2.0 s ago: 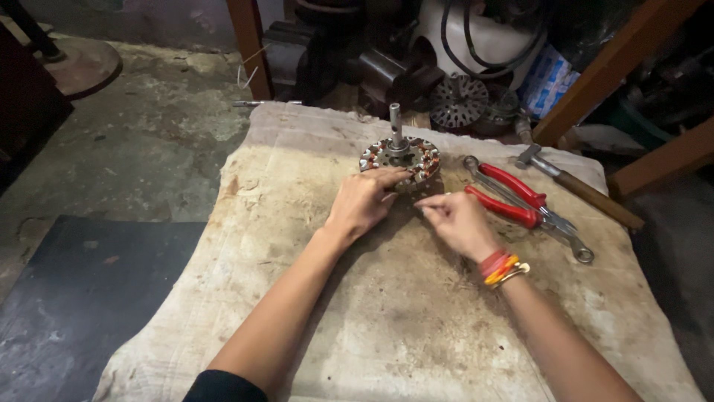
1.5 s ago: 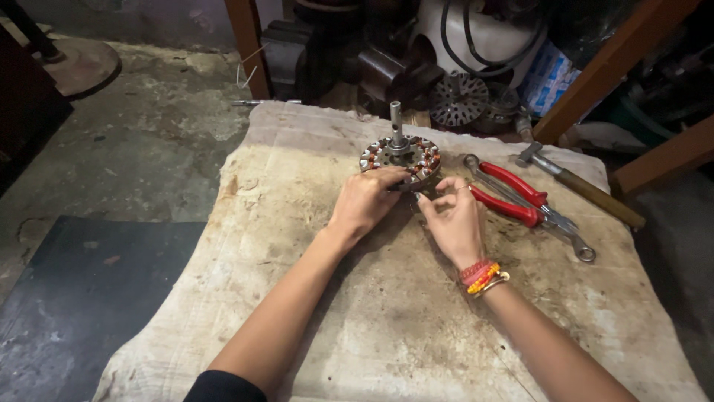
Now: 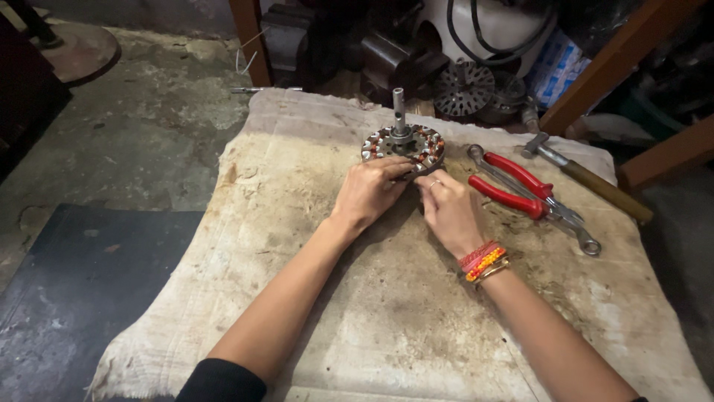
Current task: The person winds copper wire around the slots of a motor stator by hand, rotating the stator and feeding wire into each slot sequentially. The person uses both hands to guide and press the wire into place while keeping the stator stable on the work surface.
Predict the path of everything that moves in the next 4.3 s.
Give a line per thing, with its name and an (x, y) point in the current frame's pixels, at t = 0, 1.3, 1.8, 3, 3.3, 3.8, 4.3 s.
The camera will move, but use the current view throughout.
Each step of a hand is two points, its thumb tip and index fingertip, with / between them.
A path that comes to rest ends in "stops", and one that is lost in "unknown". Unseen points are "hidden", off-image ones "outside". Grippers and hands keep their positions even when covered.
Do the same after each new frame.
thin copper wire: (418, 182) (421, 192) (418, 182) (477, 165) (490, 154) (441, 171) (417, 185)
right hand: (422, 188)/(417, 181) (432, 203)/(419, 191) (429, 190)/(419, 180) (493, 172)/(483, 168) (495, 159)/(499, 149) (447, 180)/(445, 172) (426, 193)/(418, 182)

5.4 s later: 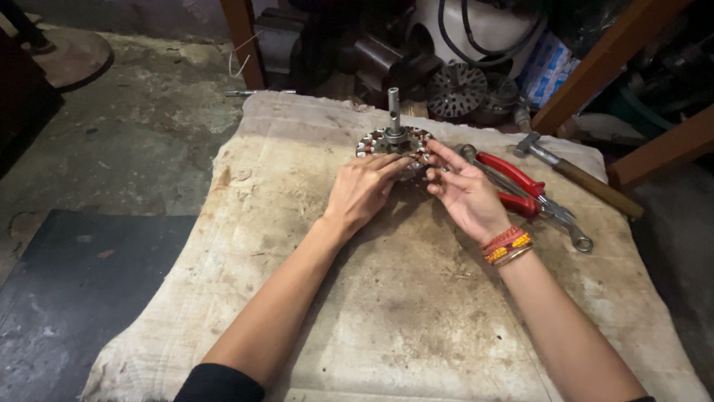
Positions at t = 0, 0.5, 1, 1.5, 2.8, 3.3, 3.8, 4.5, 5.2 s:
thin copper wire: (427, 165) (422, 163) (423, 179) (429, 183) (407, 188) (422, 165) (422, 154) (430, 206) (484, 80)
right hand: (444, 170)/(430, 144) (435, 185)/(424, 157) (423, 181)/(437, 163) (433, 188)/(429, 181) (415, 202)/(405, 189) (427, 168)/(416, 167) (430, 156)/(429, 150) (440, 210)/(426, 193) (505, 85)/(490, 74)

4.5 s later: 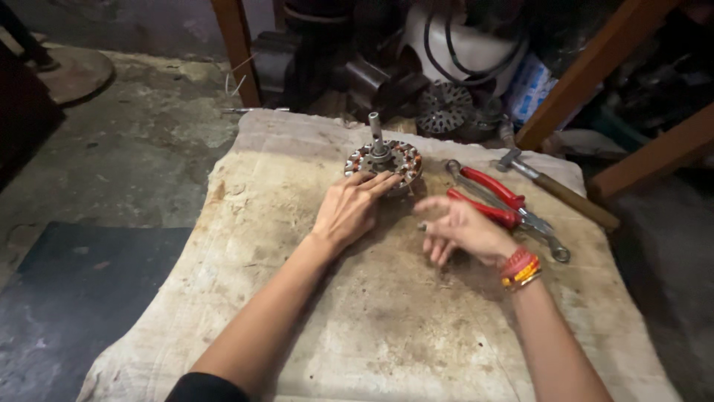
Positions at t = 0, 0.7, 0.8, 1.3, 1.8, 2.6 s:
thin copper wire: (419, 219) (468, 99) (450, 81) (462, 126) (412, 177) (421, 182)
left hand: (373, 201)/(396, 171) (378, 205)/(399, 174) (387, 206)/(399, 176) (374, 204)/(399, 175) (370, 207)/(399, 175) (368, 205)/(399, 173)
right hand: (428, 222)/(415, 206) (488, 104)/(473, 94) (473, 78)/(456, 67) (464, 157)/(466, 118) (422, 195)/(404, 166) (426, 184)/(422, 179)

